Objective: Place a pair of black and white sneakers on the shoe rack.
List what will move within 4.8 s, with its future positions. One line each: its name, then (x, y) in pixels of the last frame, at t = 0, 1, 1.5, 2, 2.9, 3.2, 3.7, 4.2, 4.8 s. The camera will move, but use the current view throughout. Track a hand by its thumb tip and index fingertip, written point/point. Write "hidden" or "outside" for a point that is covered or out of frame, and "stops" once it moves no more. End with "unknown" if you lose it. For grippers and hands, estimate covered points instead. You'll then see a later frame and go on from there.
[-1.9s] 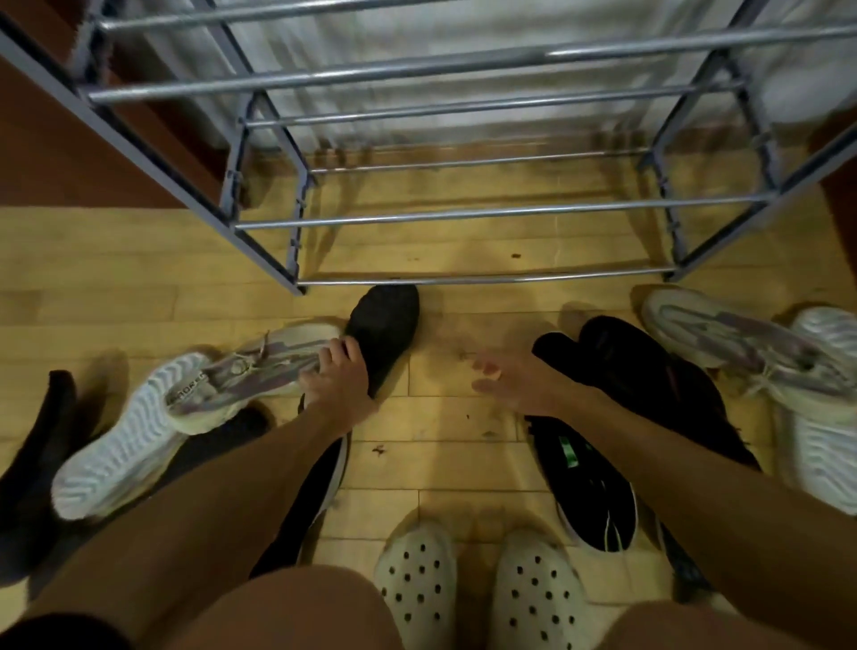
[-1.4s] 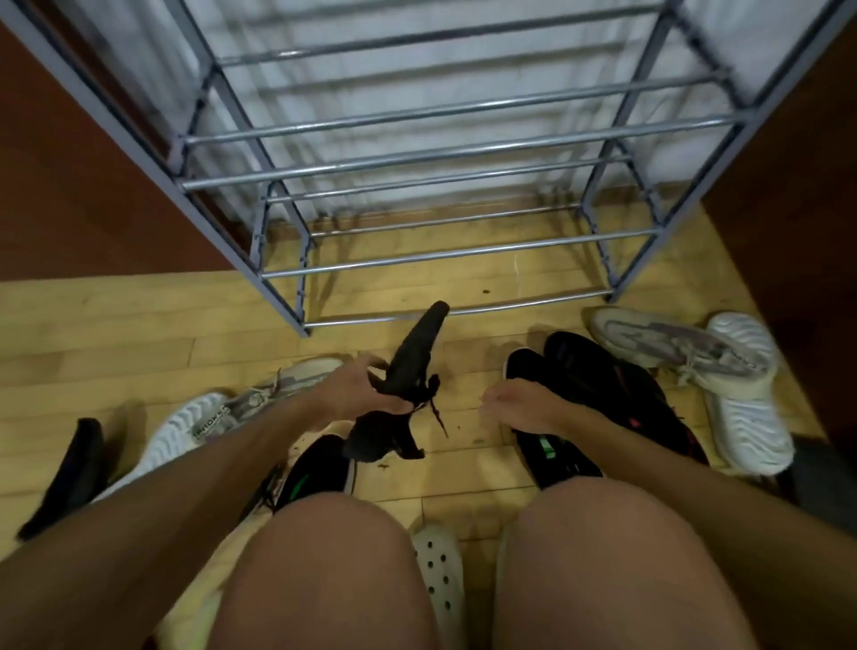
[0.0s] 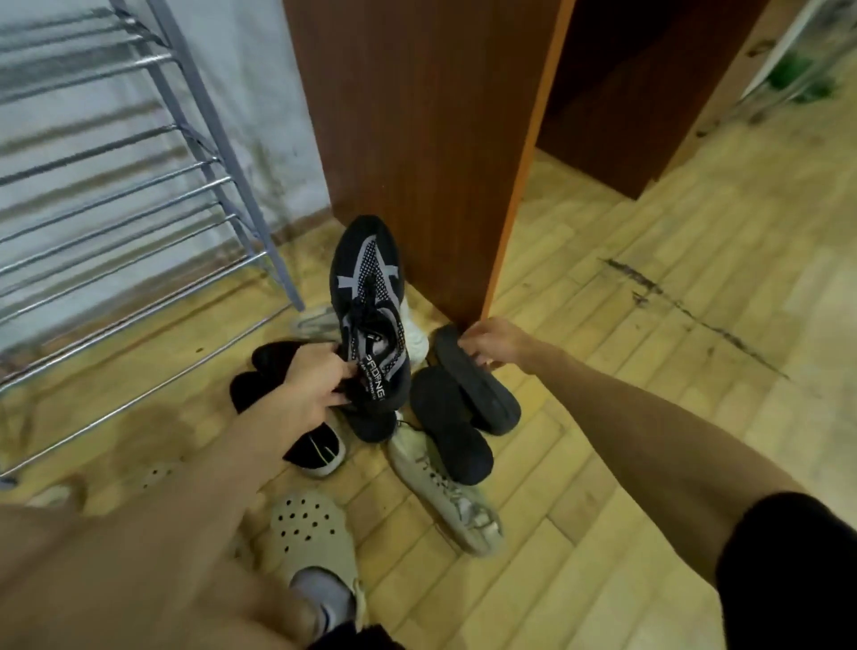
black and white sneaker: (371, 315) (348, 391) (345, 387) (366, 395) (219, 361) (210, 335) (192, 313) (191, 316) (191, 295)
black and white sneaker: (450, 423) (420, 417) (431, 431) (438, 429) (306, 340) (269, 310) (234, 304) (239, 298) (237, 277)
left hand: (353, 369)/(370, 347) (348, 434)/(345, 417) (347, 426)/(344, 416) (375, 423)/(366, 416) (222, 386)/(228, 386) (202, 358)/(205, 366) (194, 332)/(199, 335) (202, 347)/(202, 347) (212, 334)/(200, 334)
right hand: (461, 343)/(465, 348) (427, 480)/(429, 449) (471, 453)/(467, 447) (467, 467)/(478, 458) (350, 361)/(346, 353) (298, 326)/(299, 324) (277, 299)/(271, 297) (250, 308)/(268, 302) (268, 308)/(270, 304)

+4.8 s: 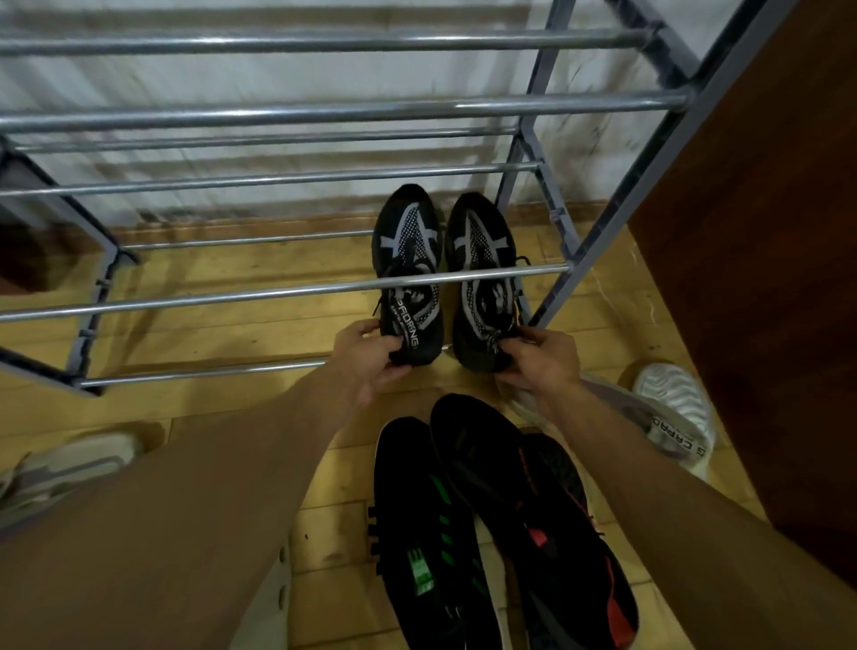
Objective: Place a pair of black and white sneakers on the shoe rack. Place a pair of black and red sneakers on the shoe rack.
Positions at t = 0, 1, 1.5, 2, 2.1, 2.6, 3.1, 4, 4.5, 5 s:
black and red sneaker: (533, 516) (533, 516) (521, 510) (554, 531) (555, 490) hidden hidden outside outside outside
left hand: (404, 347)/(385, 328) (420, 435)/(406, 402) (447, 648)/(468, 612) (403, 649)/(460, 619) outside unknown
right hand: (496, 346)/(499, 336) (565, 447)/(562, 442) (592, 614)/(602, 552) outside/(636, 643) outside/(667, 643) unknown

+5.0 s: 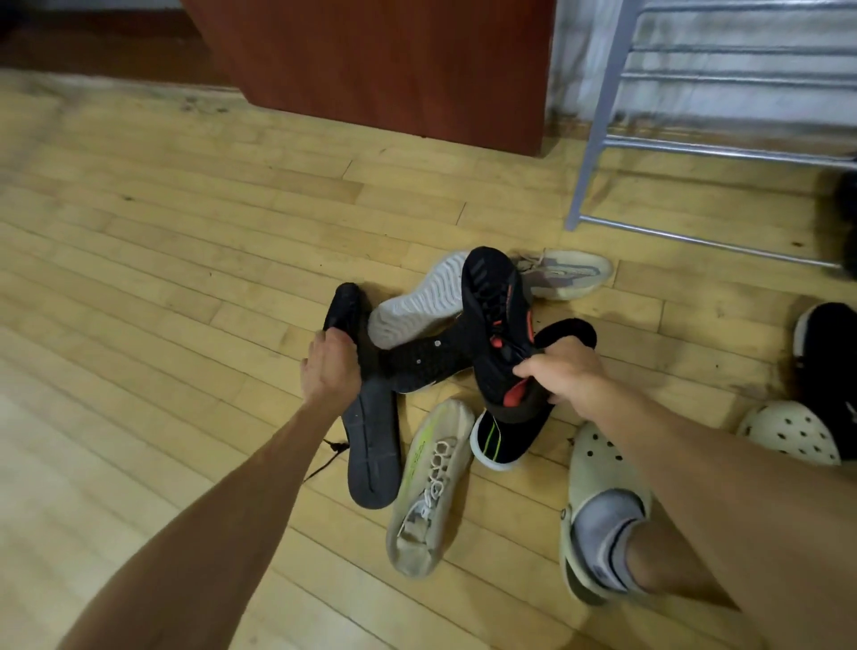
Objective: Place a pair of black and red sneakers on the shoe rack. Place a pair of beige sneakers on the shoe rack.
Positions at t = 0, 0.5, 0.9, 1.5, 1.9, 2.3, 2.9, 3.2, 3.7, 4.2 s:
black and red sneaker: (502, 331) (509, 356) (508, 360) (560, 334) (720, 285) (737, 220) (697, 188) (702, 190) stops
black and red sneaker: (347, 326) (398, 399) (404, 395) (465, 315) (610, 292) (655, 214) (638, 182) (647, 175) stops
left hand: (342, 350)/(343, 342) (392, 431)/(390, 446) (428, 441)/(426, 437) (462, 357)/(455, 359) (600, 319)/(590, 317) (638, 238)/(637, 238) (616, 195)/(619, 199) (622, 178)/(613, 177) (584, 231)/(574, 228) (504, 272)/(486, 277)
right hand: (515, 368)/(531, 369) (523, 401)/(540, 395) (519, 411)/(534, 403) (595, 367)/(599, 351) (746, 322)/(754, 313) (753, 242)/(753, 245) (718, 217)/(713, 221) (717, 215)/(714, 221) (669, 244)/(665, 243) (611, 310)/(594, 307)

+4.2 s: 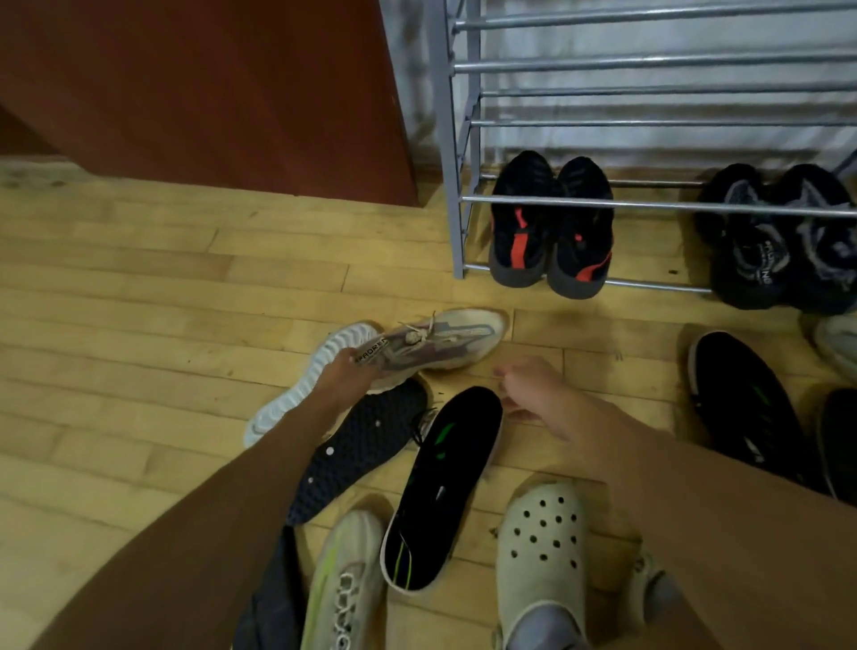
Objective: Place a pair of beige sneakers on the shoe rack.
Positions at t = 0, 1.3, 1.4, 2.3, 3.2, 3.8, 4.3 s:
beige sneaker: (426, 346) outside outside outside outside outside (842, 175)
beige sneaker: (838, 342) (838, 342) (838, 342) outside outside outside outside

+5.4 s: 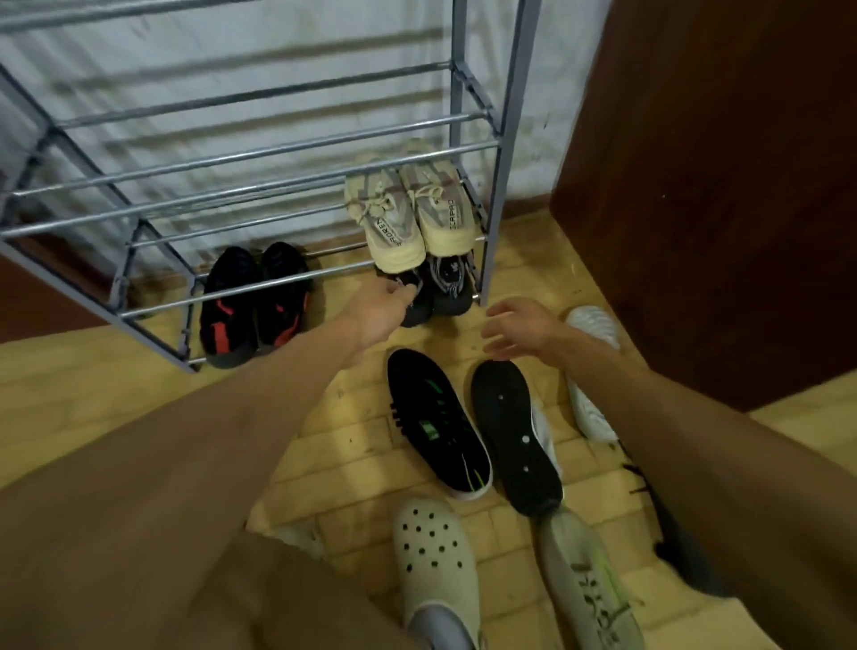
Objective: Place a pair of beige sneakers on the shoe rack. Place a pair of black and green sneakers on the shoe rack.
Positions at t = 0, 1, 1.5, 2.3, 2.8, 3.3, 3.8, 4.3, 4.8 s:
black and green sneaker: (438, 422) (435, 419) (426, 366) outside outside (61, 473) (117, 467) (56, 475) (150, 358)
black and green sneaker: (229, 531) (229, 531) (229, 531) (229, 531) (229, 531) (231, 571) (248, 580) (69, 555) (79, 415)
left hand: (412, 282)/(415, 300) (410, 384)/(409, 374) (396, 384)/(364, 349) outside outside (111, 642)/(116, 619) outside outside outside
right hand: (483, 331)/(484, 318) (449, 455)/(465, 427) (448, 413)/(454, 404) outside outside (73, 521)/(117, 476) (122, 509)/(161, 472) (82, 516)/(112, 478) (175, 390)/(178, 378)

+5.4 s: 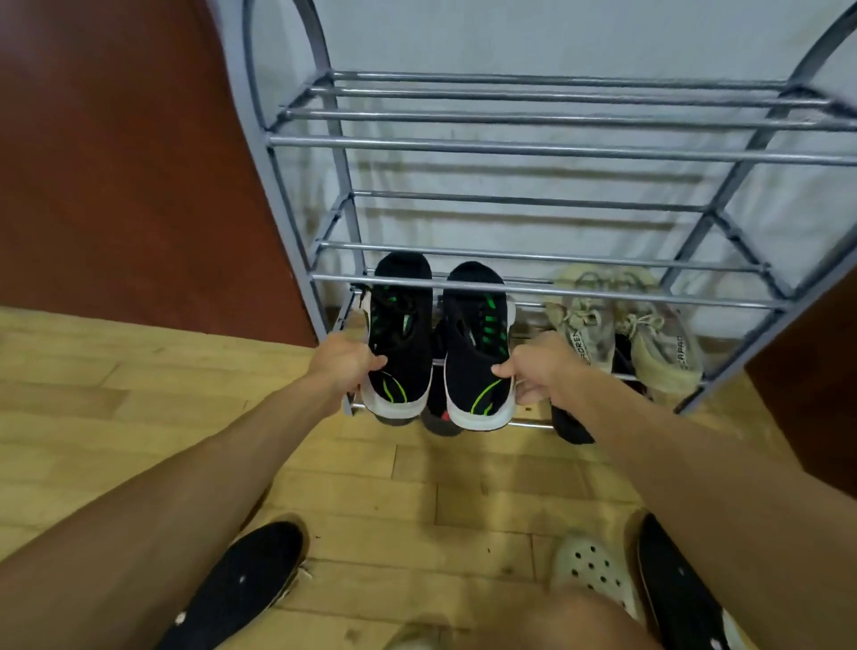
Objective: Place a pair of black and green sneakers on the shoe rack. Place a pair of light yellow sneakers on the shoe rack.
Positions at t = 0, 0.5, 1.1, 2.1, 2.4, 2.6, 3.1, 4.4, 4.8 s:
black and green sneaker: (477, 346) (453, 318) stops
black and green sneaker: (398, 335) (396, 311) (395, 312) (395, 312) (395, 312) (395, 312) (395, 312) (395, 312) hidden
left hand: (386, 361)/(377, 363) (380, 328)/(380, 333) (290, 387)/(297, 374) outside outside outside outside outside outside
right hand: (492, 374)/(503, 375) (466, 341)/(471, 345) (381, 414)/(394, 407) outside outside outside outside outside outside

